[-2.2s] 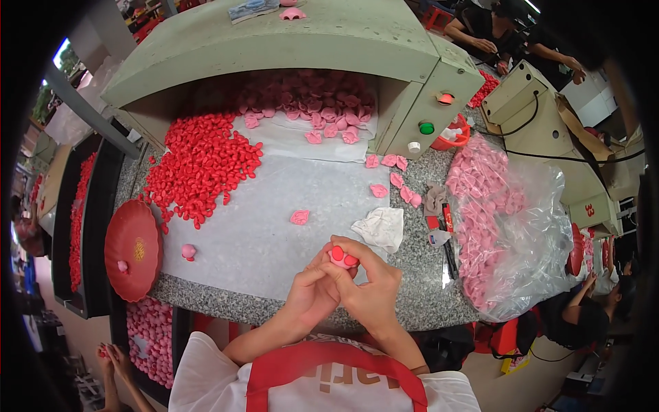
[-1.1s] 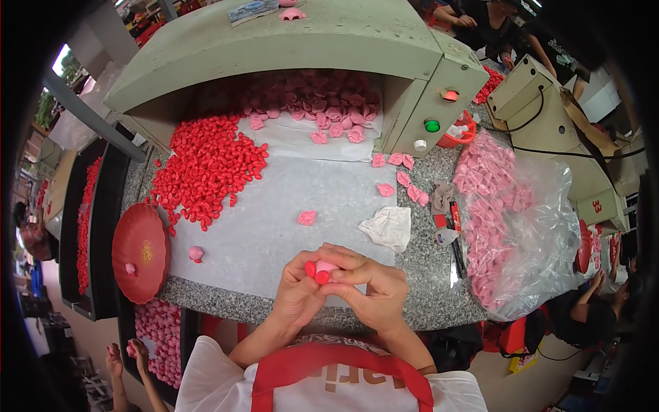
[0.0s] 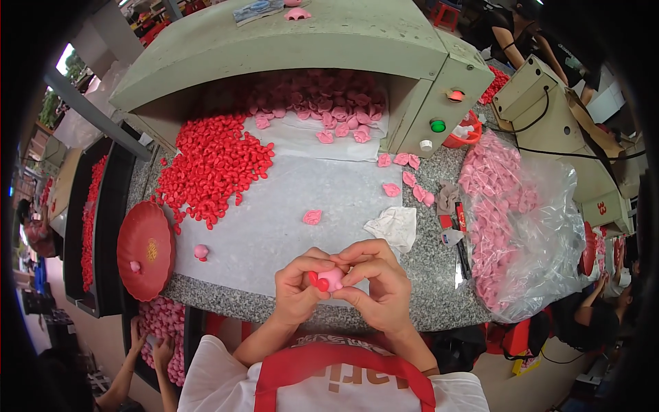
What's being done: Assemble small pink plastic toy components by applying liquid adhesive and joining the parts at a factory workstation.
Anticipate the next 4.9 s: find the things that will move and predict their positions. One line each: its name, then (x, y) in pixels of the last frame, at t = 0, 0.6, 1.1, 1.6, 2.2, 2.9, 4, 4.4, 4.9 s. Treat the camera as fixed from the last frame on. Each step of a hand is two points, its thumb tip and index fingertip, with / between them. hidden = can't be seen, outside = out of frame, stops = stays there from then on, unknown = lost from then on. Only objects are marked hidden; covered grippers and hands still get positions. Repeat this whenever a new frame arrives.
pink round toy with red feet: (329, 279) (329, 277) (330, 278) (333, 277) (334, 280) (333, 279) (343, 273) (344, 272) (350, 275)
left hand: (326, 291)/(329, 265) (329, 290)/(330, 264) (328, 290)/(333, 265) (330, 288)/(333, 265) (332, 292)/(333, 267) (317, 283)/(332, 266) (338, 285)/(345, 257) (343, 284)/(346, 253) (350, 293)/(347, 258)
right hand: (335, 292)/(346, 281) (338, 285)/(348, 278) (332, 294)/(349, 279) (335, 290)/(350, 277) (336, 292)/(350, 280) (329, 291)/(348, 279) (342, 289)/(360, 268) (345, 287)/(355, 264) (352, 290)/(355, 261)

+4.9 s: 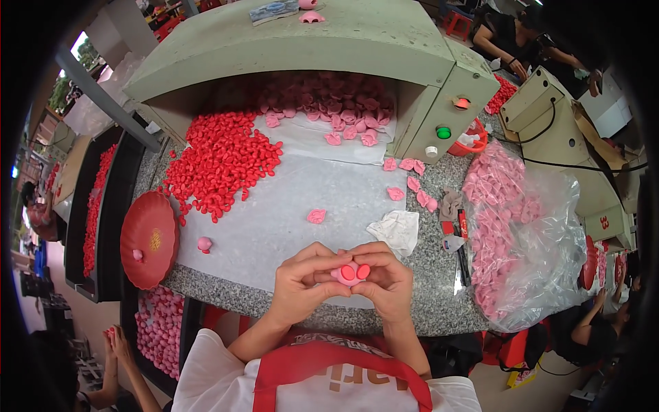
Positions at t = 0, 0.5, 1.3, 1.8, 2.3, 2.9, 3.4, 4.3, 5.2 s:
pink round toy with red feet: (350, 273) (352, 272) (359, 265) (348, 257) (347, 268) (345, 261) (344, 261) (346, 259) (295, 240)
left hand: (349, 291)/(348, 256) (350, 285)/(349, 259) (346, 269)/(347, 261) (336, 249)/(342, 243) (332, 266)/(338, 256) (327, 251)/(337, 250) (319, 247)/(336, 247) (337, 271)/(339, 246) (288, 249)/(283, 236)
right hand: (351, 288)/(356, 260) (354, 283)/(356, 260) (362, 272)/(357, 253) (354, 262)/(350, 264) (332, 283)/(347, 262) (335, 272)/(349, 252) (338, 270)/(357, 264) (342, 268)/(348, 244) (328, 254)/(330, 232)

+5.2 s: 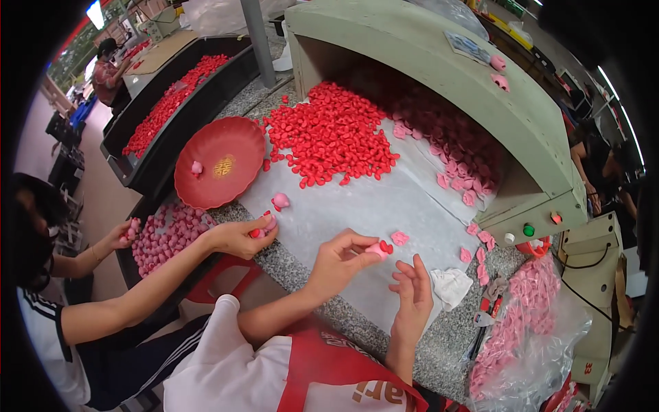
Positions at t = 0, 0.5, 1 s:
pink round toy with red feet: (379, 249) (283, 217) (203, 189)
left hand: (375, 255)/(376, 241) (242, 161)/(233, 149) (280, 228)/(273, 204)
right hand: (404, 277)/(413, 259) (398, 283)/(402, 269) (396, 289)/(398, 276)

